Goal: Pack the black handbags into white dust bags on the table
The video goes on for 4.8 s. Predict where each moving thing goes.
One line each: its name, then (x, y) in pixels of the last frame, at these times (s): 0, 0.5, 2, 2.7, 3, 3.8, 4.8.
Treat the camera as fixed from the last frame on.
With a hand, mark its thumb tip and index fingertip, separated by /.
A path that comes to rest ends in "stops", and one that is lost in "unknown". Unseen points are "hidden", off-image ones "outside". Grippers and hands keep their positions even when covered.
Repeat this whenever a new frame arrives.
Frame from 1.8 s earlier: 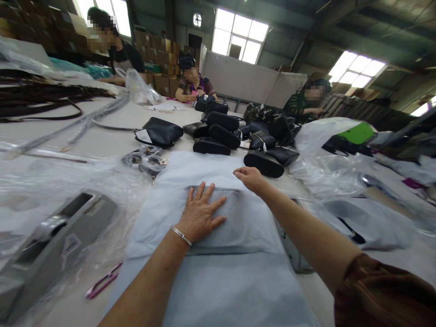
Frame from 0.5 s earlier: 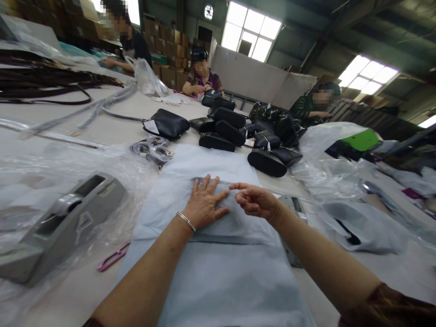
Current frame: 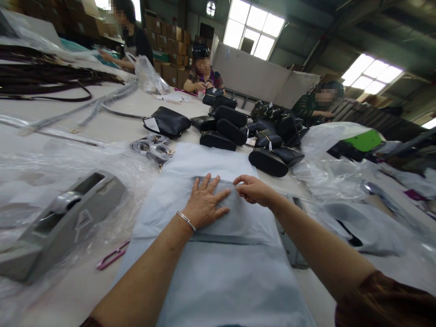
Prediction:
right hand: (234, 192)/(234, 185) (245, 192)/(240, 188) (224, 189)/(229, 189) (231, 183)/(234, 178) (230, 184)/(233, 179) (230, 185)/(229, 181) (229, 177)/(230, 180)

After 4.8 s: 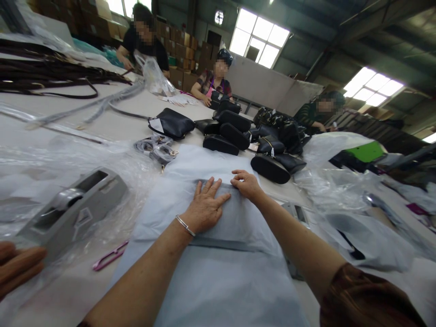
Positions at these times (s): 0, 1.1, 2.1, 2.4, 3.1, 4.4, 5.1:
left hand: (219, 207)/(230, 196) (219, 207)/(230, 196) (203, 191)/(207, 179) (204, 189)/(206, 177) (200, 188)/(205, 177) (204, 194)/(207, 179) (204, 194)/(211, 186)
right hand: (231, 181)/(232, 184) (231, 185)/(229, 190) (251, 196)/(251, 182) unknown

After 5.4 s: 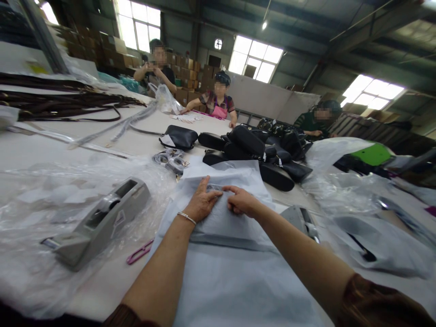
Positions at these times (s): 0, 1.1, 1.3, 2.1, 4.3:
left hand: (216, 198)/(222, 194) (217, 198)/(222, 195) (216, 198)/(222, 194) (217, 198)/(223, 195) (176, 167)/(177, 165)
right hand: (229, 203)/(222, 190) (228, 175)/(227, 188) unknown

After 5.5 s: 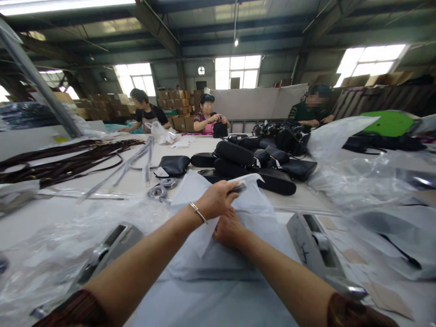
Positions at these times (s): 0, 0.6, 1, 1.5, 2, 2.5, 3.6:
coiled wrapped strap with gold clasp: (236, 188) (197, 170) (238, 205) (203, 188) (199, 184) stops
left hand: (238, 196)/(242, 185) (202, 179)/(200, 166) (236, 200)/(238, 200) (202, 184)/(203, 183) (196, 180)/(200, 177) (197, 186)/(192, 173) (206, 260)/(207, 237)
right hand: (207, 226)/(208, 213) (207, 226)/(209, 224) unknown

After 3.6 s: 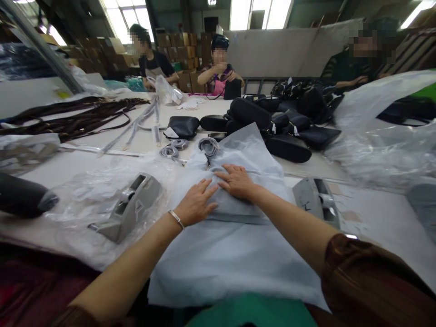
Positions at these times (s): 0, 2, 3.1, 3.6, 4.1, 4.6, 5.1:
white dust bag with handbag inside: (235, 183) (228, 187) outside outside outside outside outside
right hand: (219, 183)/(215, 172) (248, 194)/(247, 183) outside outside outside (321, 175)/(319, 163) (239, 150)/(236, 145)

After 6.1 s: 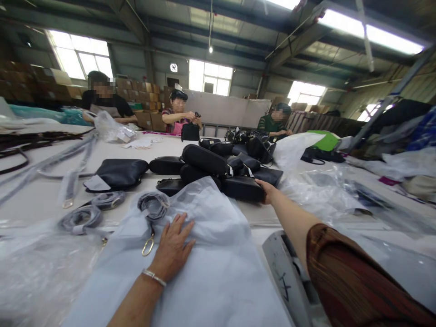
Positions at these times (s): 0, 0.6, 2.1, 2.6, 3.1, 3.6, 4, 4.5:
black handbag with gold zipper: (243, 189) (253, 179) (46, 216) stops
black handbag with hang tag: (204, 160) (204, 160) (204, 160) (198, 158) (250, 132) (242, 153) (202, 181) (199, 217)
left hand: (190, 240)/(194, 224) (188, 243)/(193, 226) (186, 243)/(194, 227) (186, 248)/(193, 229) (184, 247)/(193, 228) (185, 232)/(190, 223) (133, 225)/(159, 233) (153, 266)/(167, 224)
right hand: (254, 181)/(254, 184) (268, 178)/(269, 169) (253, 164)/(253, 161) (206, 171)/(204, 147) (262, 138)/(255, 138) (257, 159)/(246, 160) (233, 185)/(224, 180) (226, 225)/(214, 213)

